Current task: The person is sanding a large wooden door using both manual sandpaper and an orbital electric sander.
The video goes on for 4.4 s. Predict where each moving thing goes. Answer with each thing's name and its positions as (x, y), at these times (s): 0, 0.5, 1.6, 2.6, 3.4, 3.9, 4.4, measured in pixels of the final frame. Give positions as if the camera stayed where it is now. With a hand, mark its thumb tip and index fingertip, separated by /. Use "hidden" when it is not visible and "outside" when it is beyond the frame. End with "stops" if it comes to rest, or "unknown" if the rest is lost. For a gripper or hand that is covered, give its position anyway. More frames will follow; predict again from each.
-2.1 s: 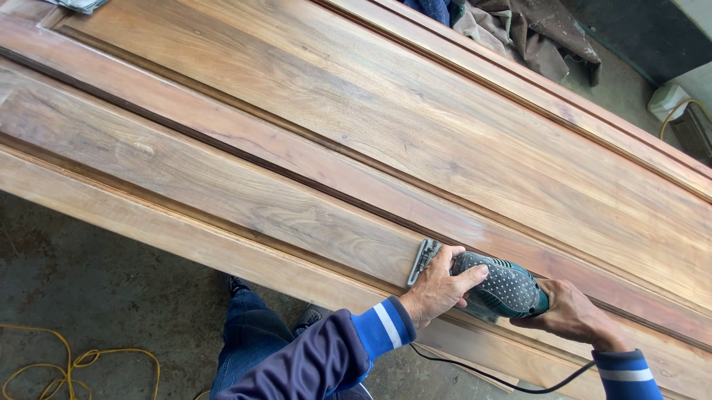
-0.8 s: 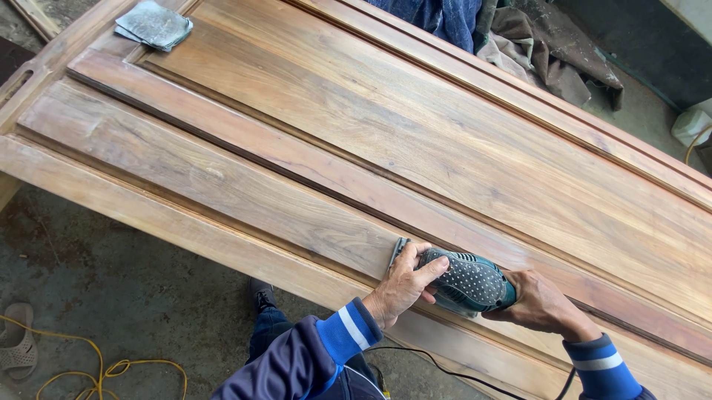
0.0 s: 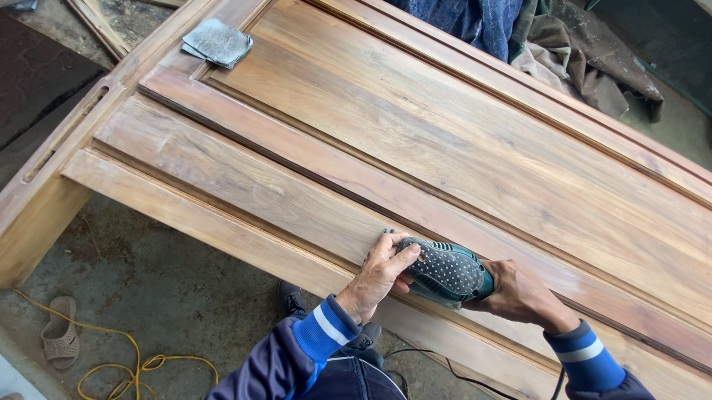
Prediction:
teal electric orbital sander: (442, 273) (397, 253) (276, 189) (163, 140) (269, 196) (558, 345) (586, 340)
left hand: (415, 244)/(414, 241) (365, 220)/(372, 220) (229, 145)/(254, 155) (130, 89)/(146, 103) (259, 146)/(253, 164) (563, 300)/(541, 307) (598, 301)/(571, 307)
right hand: (460, 306)/(471, 284) (420, 288)/(429, 263) (300, 225)/(321, 210) (184, 176)/(210, 165) (279, 233)/(295, 196) (571, 383)/(583, 350) (600, 375)/(597, 342)

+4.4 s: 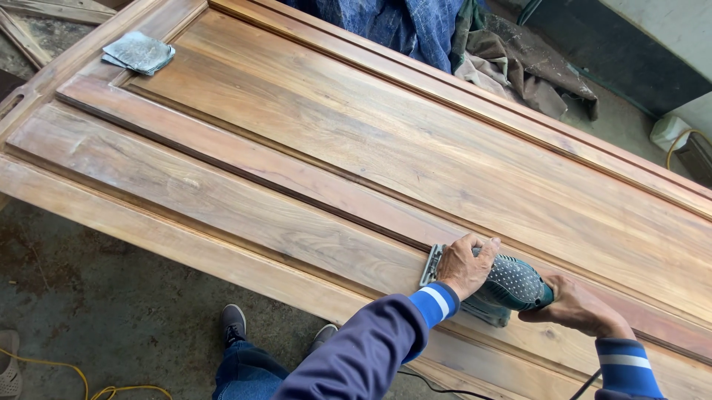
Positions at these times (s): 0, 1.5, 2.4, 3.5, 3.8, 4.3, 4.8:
teal electric orbital sander: (501, 284) (379, 222) (243, 172) (96, 109) (71, 99) (50, 101) (251, 215)
left hand: (500, 241)/(484, 254) (354, 173)/(354, 193) (207, 116)/(213, 147) (59, 53)/(75, 87) (49, 50)/(61, 75) (27, 59)/(40, 77) (241, 171)/(240, 191)
right hand: (516, 317)/(518, 289) (406, 251)/(408, 235) (272, 199)/(286, 185) (119, 134)/(139, 125) (92, 122)/(114, 113) (87, 132)/(113, 128) (268, 251)/(289, 231)

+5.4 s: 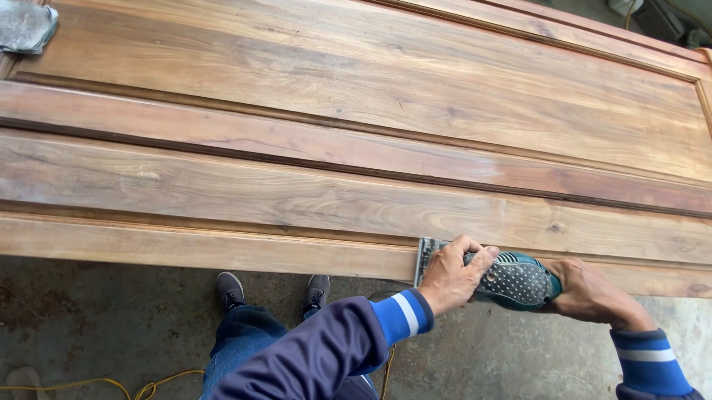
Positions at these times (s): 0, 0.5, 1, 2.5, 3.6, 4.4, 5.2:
teal electric orbital sander: (504, 280) (500, 282) (431, 263) (163, 230) outside (133, 255) (521, 282)
left hand: (496, 250)/(483, 257) (490, 253)/(478, 262) (417, 231)/(408, 242) (83, 188)/(115, 210) outside (70, 208)/(106, 223) (517, 257)/(507, 261)
right hand: (523, 304)/(519, 270) (525, 302)/(514, 270) (455, 286)/(453, 259) (204, 252)/(225, 230) outside (164, 289)/(185, 255) (541, 307)/(542, 280)

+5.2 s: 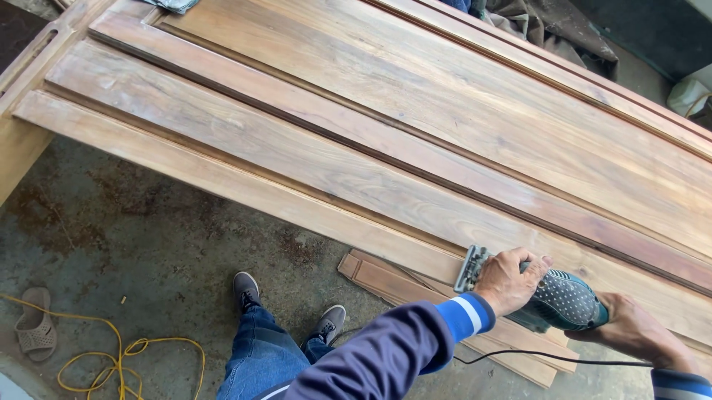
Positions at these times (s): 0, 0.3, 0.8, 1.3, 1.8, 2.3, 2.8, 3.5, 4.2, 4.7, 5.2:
teal electric orbital sander: (550, 299) (540, 293) (492, 271) (392, 222) (307, 179) (208, 140) (109, 97) (39, 66) (140, 111) (367, 211) (461, 212)
left hand: (552, 260)/(540, 269) (540, 255)/(525, 266) (486, 227)/(474, 241) (373, 173)/(374, 192) (275, 124)/(284, 153) (171, 84)/(176, 123) (67, 38)/(85, 80) outside/(24, 46) (114, 61)/(124, 85) (328, 148)/(332, 172) (435, 153)/(432, 172)
right hand: (567, 335)/(569, 309) (551, 326)/(554, 298) (509, 301)/(514, 278) (413, 251)/(424, 235) (332, 210)/(345, 197) (234, 167)/(252, 151) (138, 127)/(161, 112) (72, 99)/(93, 83) (159, 140)/(182, 126) (411, 246)/(422, 230) (487, 251)/(498, 232)

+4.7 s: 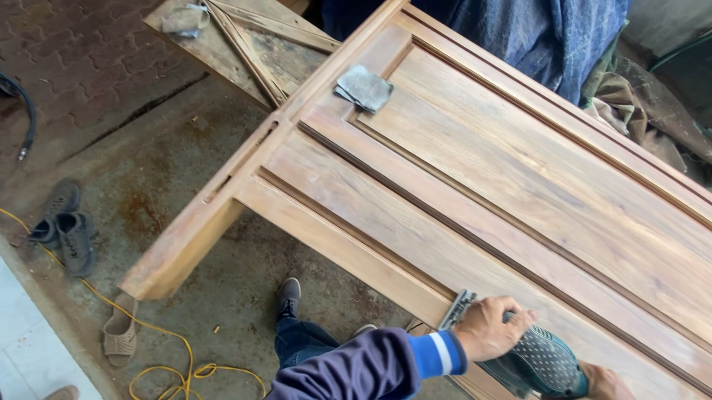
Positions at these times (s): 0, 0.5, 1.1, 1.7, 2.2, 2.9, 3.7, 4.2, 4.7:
teal electric orbital sander: (532, 358) (611, 365) (566, 315) (430, 221) (335, 165) (387, 199) (612, 354) (658, 384) (647, 325)
left hand: (536, 315)/(518, 324) (626, 328)/(602, 331) (580, 271)/(556, 283) (425, 169)/(415, 192) (322, 116)/(318, 143) (378, 158)/(376, 178) (616, 313)/(589, 326) (674, 348)/(640, 352) (668, 287)/(635, 294)
right hand: (562, 394)/(567, 374) outside/(629, 378) (582, 351)/(583, 335) (447, 252)/(452, 240) (355, 194)/(368, 185) (405, 229)/(412, 215) (634, 395)/(628, 365) outside/(662, 385) (666, 359)/(665, 340)

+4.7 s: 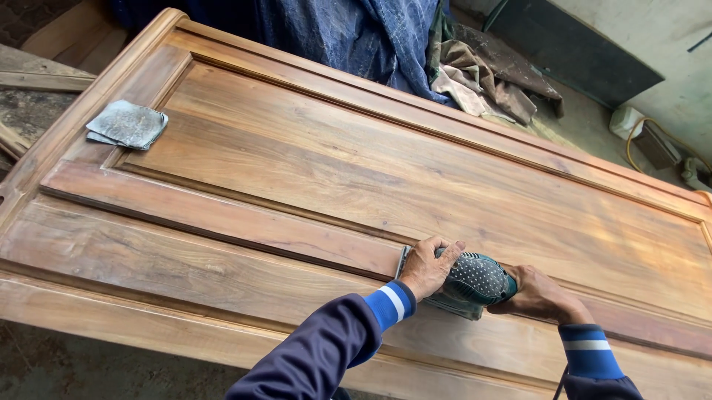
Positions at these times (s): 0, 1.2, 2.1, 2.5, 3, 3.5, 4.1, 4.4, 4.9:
teal electric orbital sander: (467, 281) (361, 227) (145, 170) (91, 166) (117, 180) (298, 220) (482, 277) (508, 281) (429, 249)
left hand: (465, 243)/(454, 254) (337, 184)/(337, 203) (96, 122)/(102, 152) (42, 116)/(65, 140) (73, 128)/(92, 151) (279, 173)/(277, 197) (475, 231)/(464, 241) (497, 240)/(483, 248) (405, 203)/(401, 219)
right hand: (488, 308)/(492, 288) (383, 253)/(393, 240) (187, 195)/(198, 179) (134, 192)/(147, 175) (157, 207)/(168, 188) (321, 248)/(330, 235) (500, 303)/(502, 283) (556, 298)/(556, 279) (458, 270)/(461, 254)

